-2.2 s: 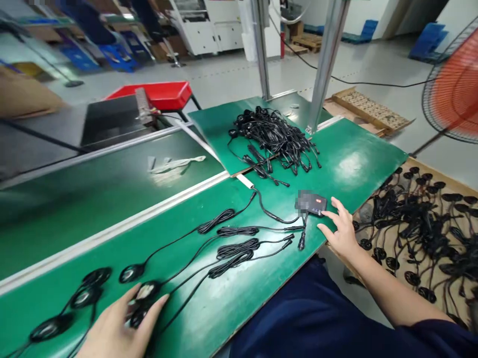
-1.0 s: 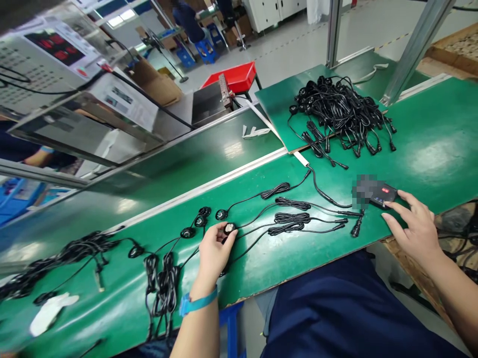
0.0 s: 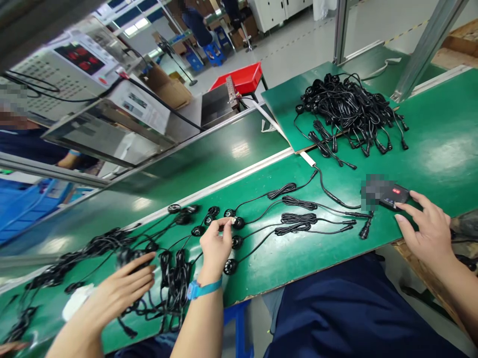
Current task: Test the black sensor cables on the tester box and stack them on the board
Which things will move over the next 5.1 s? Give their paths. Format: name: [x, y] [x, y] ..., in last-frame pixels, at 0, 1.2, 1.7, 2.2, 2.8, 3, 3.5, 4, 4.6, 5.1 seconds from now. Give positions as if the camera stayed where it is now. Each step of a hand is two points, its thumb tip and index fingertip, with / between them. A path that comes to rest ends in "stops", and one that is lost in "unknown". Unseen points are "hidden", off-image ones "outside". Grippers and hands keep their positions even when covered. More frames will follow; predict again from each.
black sensor cable with round head: [282, 190] [282, 190] [282, 190] [282, 190] [282, 190] [282, 190] [276, 191] [305, 190] [306, 192] [305, 194]
small cream-topped test piece: [232, 220] [227, 213] [227, 214] [229, 214] [251, 187] stops
left hand: [229, 222]/[229, 222] [225, 215]/[226, 216] [225, 214]/[227, 215] [227, 214]/[227, 214] [338, 219]/[334, 212] [341, 221]/[333, 225] [305, 178]/[308, 177] [341, 205]/[341, 206] [347, 213]/[346, 213] [351, 215]/[345, 221]
right hand: [397, 215]/[397, 206] [397, 216]/[397, 206] [378, 246]/[374, 236] outside [355, 220]/[354, 215] [358, 217]/[357, 217] [360, 213]/[356, 210] [362, 213]/[355, 208] [362, 214]/[354, 210] [362, 216]/[353, 213]

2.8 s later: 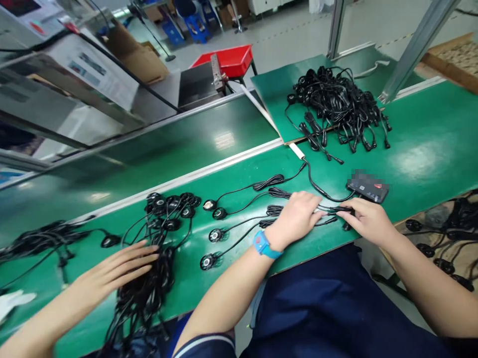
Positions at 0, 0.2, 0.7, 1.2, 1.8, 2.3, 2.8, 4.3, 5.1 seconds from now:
black sensor cable with round head: [268, 182] [268, 182] [263, 183] [293, 182] [294, 184] [294, 186] [294, 186] [287, 189] [287, 189]
small cream-topped test piece: [208, 205] [208, 205] [208, 205] [208, 205] [208, 205] [208, 205] [208, 205] [235, 180] [236, 179]
left hand: [325, 212]/[321, 205] [328, 214]/[319, 218] [294, 171]/[297, 170] [328, 199]/[327, 199] [334, 206]/[332, 207] [337, 208]/[331, 214] [335, 208]/[331, 215] [244, 178]/[234, 177] [244, 177]/[233, 176]
right hand: [341, 213]/[339, 208] [344, 210]/[342, 210] [345, 207]/[341, 204] [348, 206]/[341, 201] [347, 207]/[340, 203] [347, 209]/[339, 206] [346, 209]/[338, 207] [381, 212]/[385, 201] [378, 212]/[377, 202]

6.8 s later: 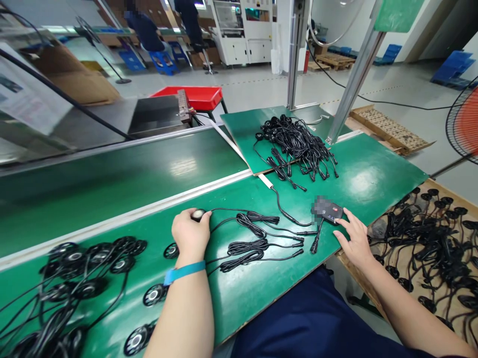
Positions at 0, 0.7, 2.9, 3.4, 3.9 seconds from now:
small cream-topped test piece: [197, 214] [193, 215] [190, 221] stops
left hand: [208, 211]/[198, 211] [199, 211]/[199, 214] [318, 258]/[304, 256] [313, 264]/[305, 266] [311, 278]/[301, 266]
right hand: [337, 231]/[336, 221] [338, 230]/[336, 220] [319, 222]/[323, 216] unknown

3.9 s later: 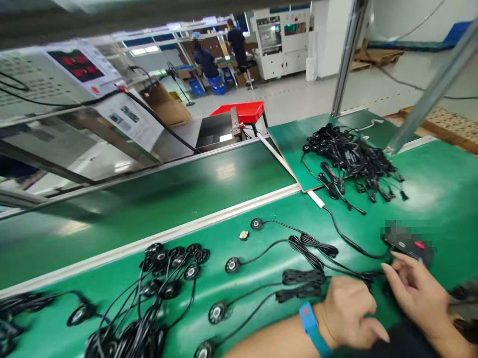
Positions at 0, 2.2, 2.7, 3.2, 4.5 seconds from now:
left hand: [401, 351]/[371, 316] outside unknown

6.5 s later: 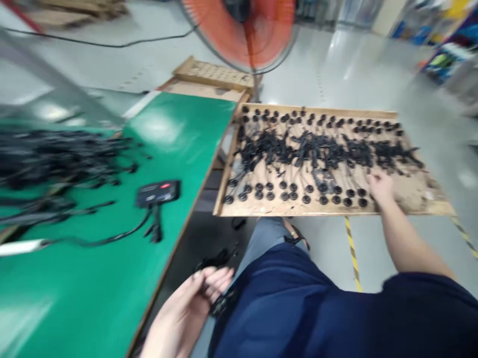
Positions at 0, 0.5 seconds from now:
left hand: [206, 276]/[213, 273] [222, 248]/[229, 246]
right hand: [364, 172]/[365, 176] [246, 271]/[252, 275]

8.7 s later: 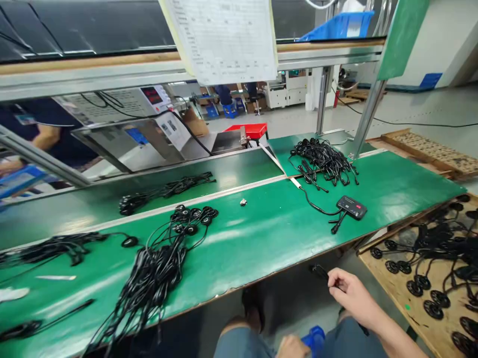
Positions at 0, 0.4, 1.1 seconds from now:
black sensor cable with round head: [320, 271] [288, 201] [289, 221]
right hand: [331, 289]/[332, 288] [288, 204]/[295, 209] [289, 228]/[293, 219]

